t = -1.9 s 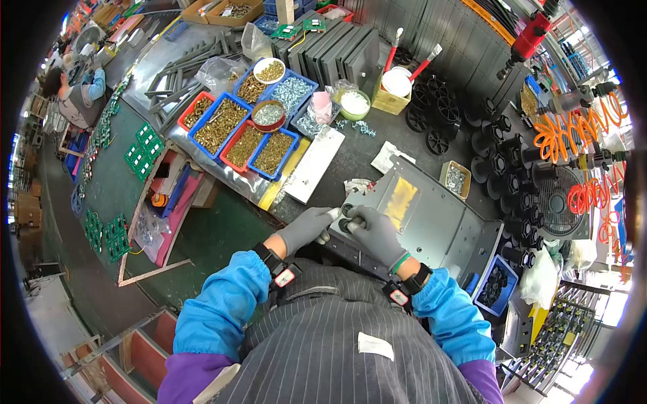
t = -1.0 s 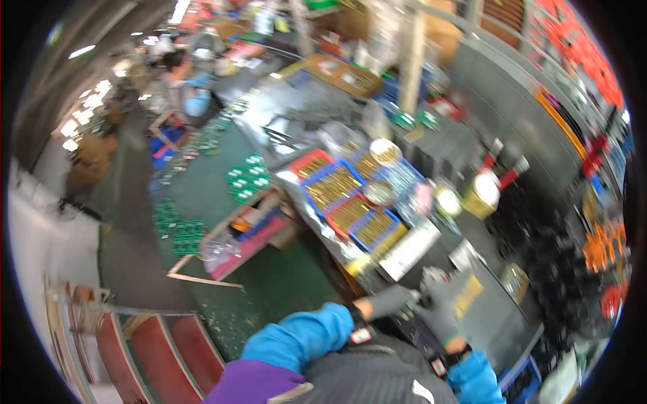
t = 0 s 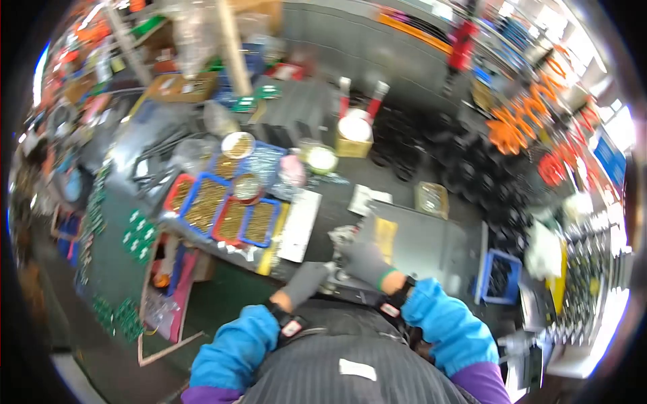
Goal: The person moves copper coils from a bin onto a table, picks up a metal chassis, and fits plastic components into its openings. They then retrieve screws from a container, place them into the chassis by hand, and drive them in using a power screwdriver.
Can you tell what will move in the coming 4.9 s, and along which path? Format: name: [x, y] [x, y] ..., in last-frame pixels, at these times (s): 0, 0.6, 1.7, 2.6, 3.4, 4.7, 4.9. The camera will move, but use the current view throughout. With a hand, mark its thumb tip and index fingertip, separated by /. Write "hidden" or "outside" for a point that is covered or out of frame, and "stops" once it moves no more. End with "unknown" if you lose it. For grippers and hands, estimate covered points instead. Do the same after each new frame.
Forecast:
grey metal chassis: [420, 249] [416, 255] [475, 284] [368, 231] [377, 239] [430, 207] [430, 207]
black plastic spool hub: hidden hidden hidden hidden hidden [432, 225] [410, 228]
left hand: [330, 266]/[334, 275] [346, 276]/[342, 270] [444, 322]/[452, 303] [359, 270]/[366, 261] [324, 267]/[332, 267] [453, 229]/[444, 214] [432, 234]/[419, 215]
right hand: [349, 263]/[347, 257] [473, 269]/[475, 270] [531, 230]/[528, 218] [493, 231]/[491, 223] [483, 231]/[483, 224] [443, 256]/[443, 231] [429, 261]/[420, 234]

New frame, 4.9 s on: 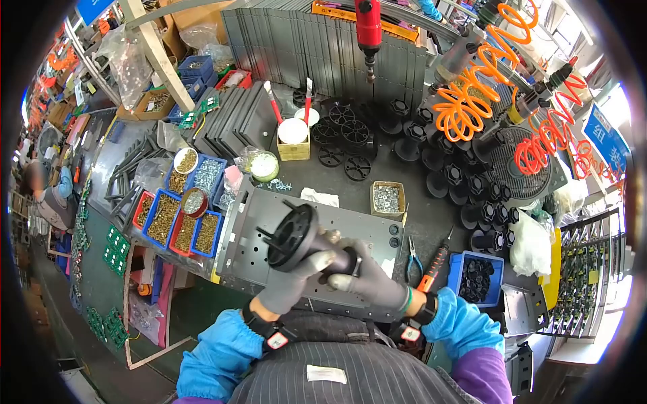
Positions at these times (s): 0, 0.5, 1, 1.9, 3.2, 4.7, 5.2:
black plastic spool hub: [308, 247] [270, 273] [279, 272] [271, 283] [272, 313] [274, 313] [301, 295]
black spoked plastic wheel: [357, 168] [357, 168] [352, 164] [298, 288] [267, 313] [277, 309] [304, 285]
left hand: [326, 257]/[321, 231] [295, 290]/[287, 260] [295, 287]/[276, 256] [291, 305]/[282, 259] [262, 331]/[286, 294] [269, 330]/[283, 286] [304, 315]/[302, 253]
right hand: [332, 285]/[336, 250] [377, 181]/[375, 178] [371, 178]/[367, 173] [335, 306]/[318, 292] [313, 319]/[295, 312] [412, 245]/[410, 233] [397, 272]/[420, 257]

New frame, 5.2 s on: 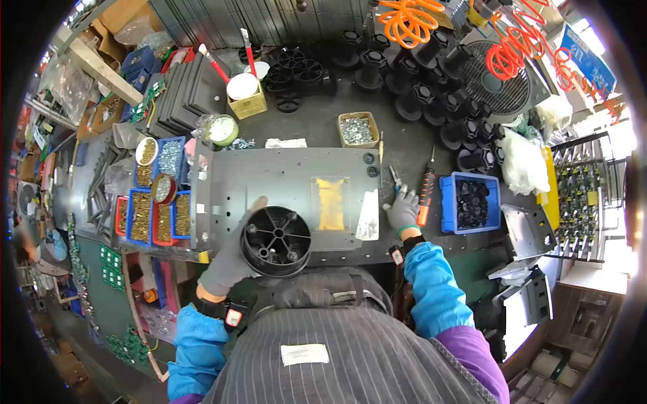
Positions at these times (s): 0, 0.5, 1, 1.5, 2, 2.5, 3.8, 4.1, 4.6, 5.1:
black plastic spool hub: [275, 248] [255, 253] [259, 260] [259, 253] [262, 257] [261, 256] [246, 253] [235, 257] [240, 265] [248, 262]
black spoked plastic wheel: [277, 237] [258, 244] [264, 252] [263, 245] [264, 249] [261, 246] [247, 240] [235, 243] [240, 247] [249, 243]
blue-handled pliers: [397, 185] [363, 198] [296, 244] [293, 239] [292, 244] [290, 238] [290, 224] [301, 229] [295, 244] [300, 243]
left hand: [282, 271]/[267, 203] [273, 278]/[230, 210] [281, 285]/[251, 222] [278, 277]/[244, 218] [284, 279]/[249, 220] [283, 274]/[244, 226] [273, 263]/[228, 228] [252, 278]/[221, 221] [248, 282]/[228, 220] [256, 277]/[231, 219]
right hand: [386, 206]/[407, 186] [372, 218]/[367, 184] [318, 270]/[310, 243] [325, 254]/[313, 244] [314, 264]/[307, 253] [313, 257]/[300, 245] [311, 246]/[304, 237] [320, 243]/[309, 231] [308, 262]/[305, 250] [312, 259]/[308, 247]

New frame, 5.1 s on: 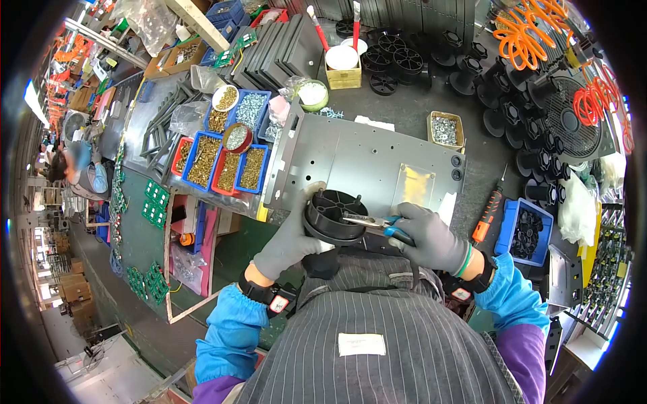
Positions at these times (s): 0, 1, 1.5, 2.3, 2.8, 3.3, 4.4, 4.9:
grey metal chassis: [366, 170] [366, 170] [352, 178] [360, 148] [366, 147] [365, 158] [369, 182] [366, 186]
black plastic spool hub: [331, 231] [298, 247] [304, 250] [316, 186] hidden hidden hidden hidden
black spoked plastic wheel: [337, 212] [297, 238] [301, 240] hidden hidden hidden hidden hidden
blue-handled pliers: [382, 225] [463, 190] hidden hidden hidden hidden [474, 193] [474, 193]
left hand: [336, 248]/[322, 183] [310, 259]/[298, 228] [314, 256]/[296, 234] [331, 186]/[309, 170] [331, 186]/[319, 173] [329, 189]/[317, 178] [319, 215]/[319, 207] [310, 206]/[318, 203]
right hand: [393, 244]/[393, 231] [456, 180]/[460, 167] [371, 232]/[359, 223] [398, 200]/[384, 187] [400, 202]/[387, 192] [393, 215]/[384, 209] [458, 127]/[454, 119] [450, 136]/[445, 131]

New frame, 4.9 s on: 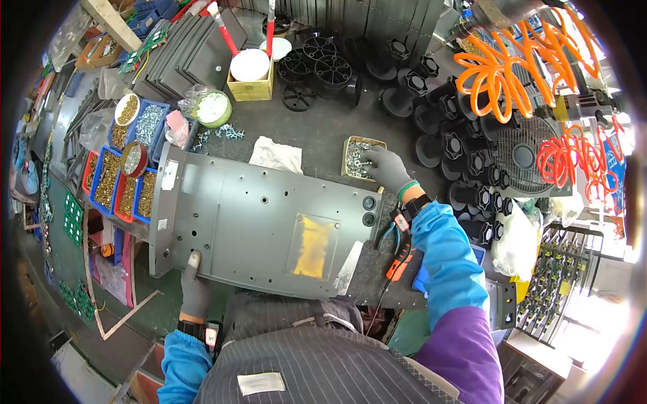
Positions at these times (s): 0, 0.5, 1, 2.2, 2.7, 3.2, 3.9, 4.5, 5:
grey metal chassis: [261, 224] [260, 229] [260, 228] [259, 228] [260, 225] [244, 228] [230, 250] [237, 252] [238, 254]
left hand: [194, 254]/[206, 246] [192, 254]/[202, 246] [192, 253]/[201, 242] [192, 253]/[201, 241] [192, 253]/[201, 244] [193, 258]/[198, 243] [187, 259]/[197, 246] stops
right hand: [369, 168]/[364, 160] [360, 161]/[356, 156] [358, 164]/[350, 159] [372, 147]/[369, 147] [371, 149]/[369, 145] [262, 208]/[263, 207] [187, 216]/[198, 215] [185, 233]/[185, 224] [174, 244]/[179, 237]

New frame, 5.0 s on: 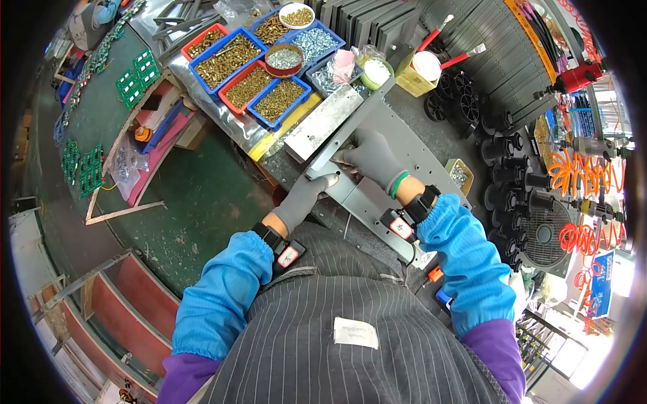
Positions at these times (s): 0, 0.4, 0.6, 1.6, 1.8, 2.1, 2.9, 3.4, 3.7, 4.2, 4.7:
grey metal chassis: [384, 197] [380, 195] [383, 197] [395, 186] [392, 181] [390, 185] [376, 189] [378, 188] [378, 186] [387, 187] [383, 189]
left hand: [335, 177]/[336, 168] [335, 176]/[335, 168] [336, 178]/[335, 169] [334, 179]/[332, 173] [334, 177]/[330, 168] [333, 176]/[327, 168] [324, 173]/[319, 169] [328, 172]/[323, 170] [326, 172]/[318, 167] [332, 173]/[325, 167] [337, 175]/[331, 171]
right hand: [337, 157]/[340, 154] [360, 144]/[350, 146] [368, 149]/[354, 147] [456, 157]/[455, 152] [498, 175]/[495, 171] [475, 187]/[473, 181] [455, 178]/[455, 168] [453, 177]/[451, 169] [454, 177]/[451, 170] [481, 177]/[479, 175] [390, 151]/[387, 145]

